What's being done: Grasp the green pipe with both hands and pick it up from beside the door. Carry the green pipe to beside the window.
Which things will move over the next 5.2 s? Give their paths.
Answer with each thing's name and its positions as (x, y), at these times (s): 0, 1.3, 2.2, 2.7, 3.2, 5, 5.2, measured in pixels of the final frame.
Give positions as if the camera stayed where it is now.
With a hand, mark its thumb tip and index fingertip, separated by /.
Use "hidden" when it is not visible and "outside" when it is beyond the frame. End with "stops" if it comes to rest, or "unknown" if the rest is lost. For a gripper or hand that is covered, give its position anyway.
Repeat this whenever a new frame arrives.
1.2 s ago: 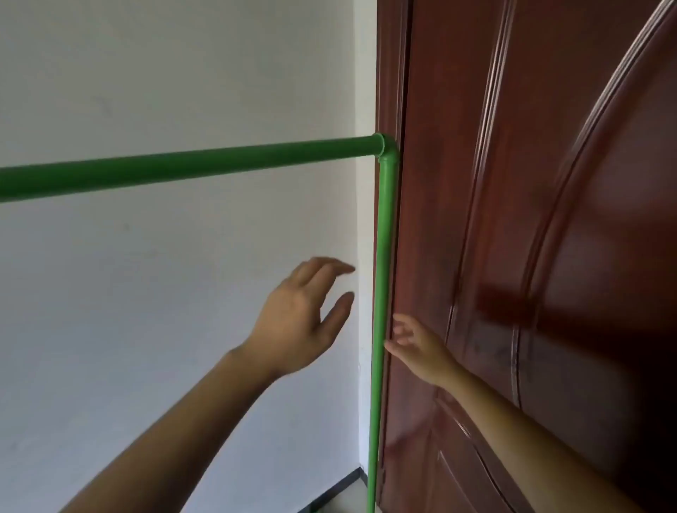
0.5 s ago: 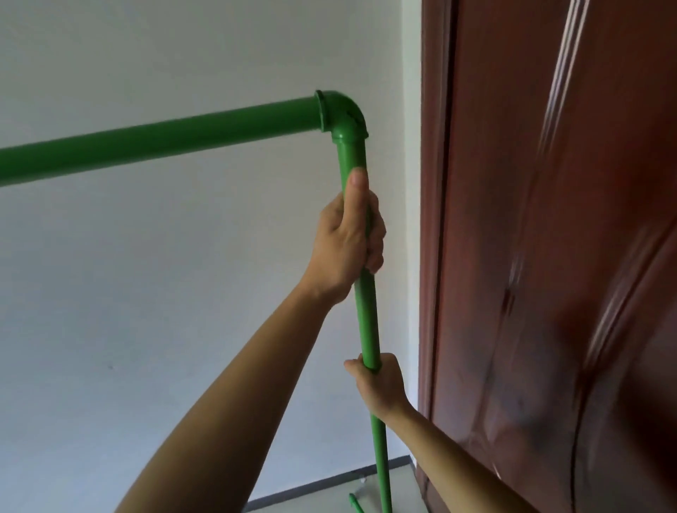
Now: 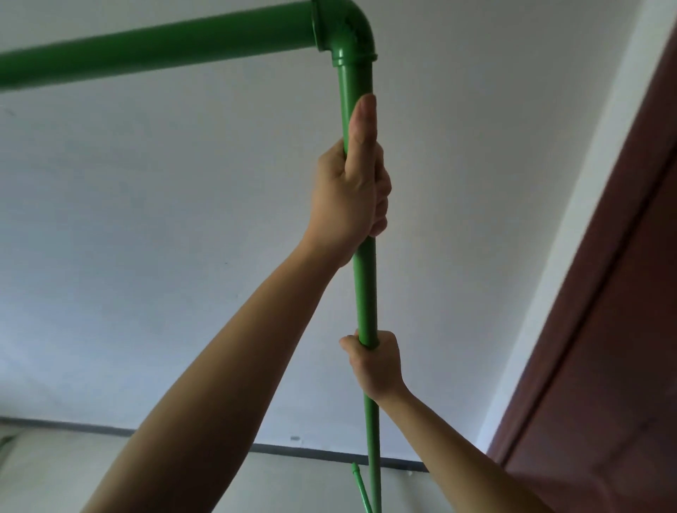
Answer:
green pipe rack: (357, 85) (141, 183) (142, 185) (83, 202) outside outside outside
left hand: (370, 106)/(354, 171) (60, 94)/(113, 112) (50, 98)/(48, 131) outside outside outside outside
right hand: (344, 344)/(366, 363) (195, 352)/(216, 357) (191, 354)/(212, 360) (162, 387)/(181, 387) (90, 405)/(118, 404) outside outside

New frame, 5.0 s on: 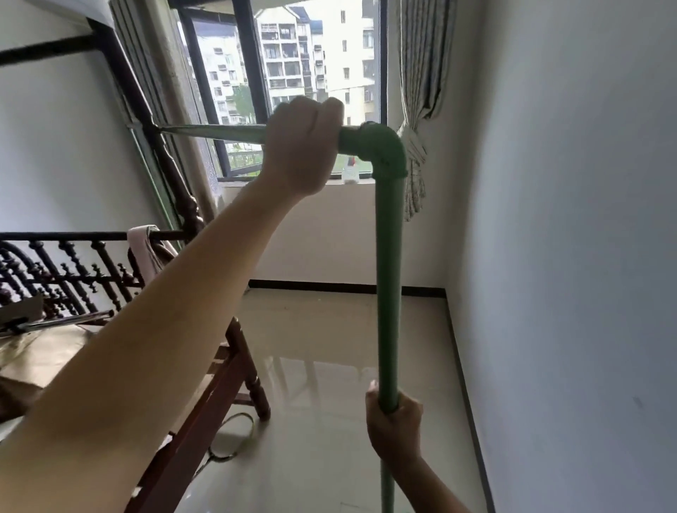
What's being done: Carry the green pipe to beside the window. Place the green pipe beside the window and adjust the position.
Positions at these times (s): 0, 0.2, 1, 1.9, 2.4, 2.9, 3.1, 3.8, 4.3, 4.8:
green pipe rack: (389, 205) (385, 182) (379, 145) (382, 126) (400, 121) (410, 115) (410, 114) (403, 116) stops
left hand: (323, 105)/(321, 143) (349, 120)/(347, 123) (351, 98)/(346, 122) (369, 98)/(366, 108) (397, 114)/(387, 102) (411, 119)/(398, 98) (413, 117)/(399, 98) (407, 113)/(393, 100) (400, 113)/(386, 99) (399, 114)/(390, 99)
right hand: (368, 387)/(379, 417) (378, 343)/(388, 366) (371, 250)/(380, 259) (378, 196)/(385, 200) (392, 181)/(395, 187) (401, 168)/(404, 174) (402, 164)/(406, 169) (395, 176)/(400, 178) stops

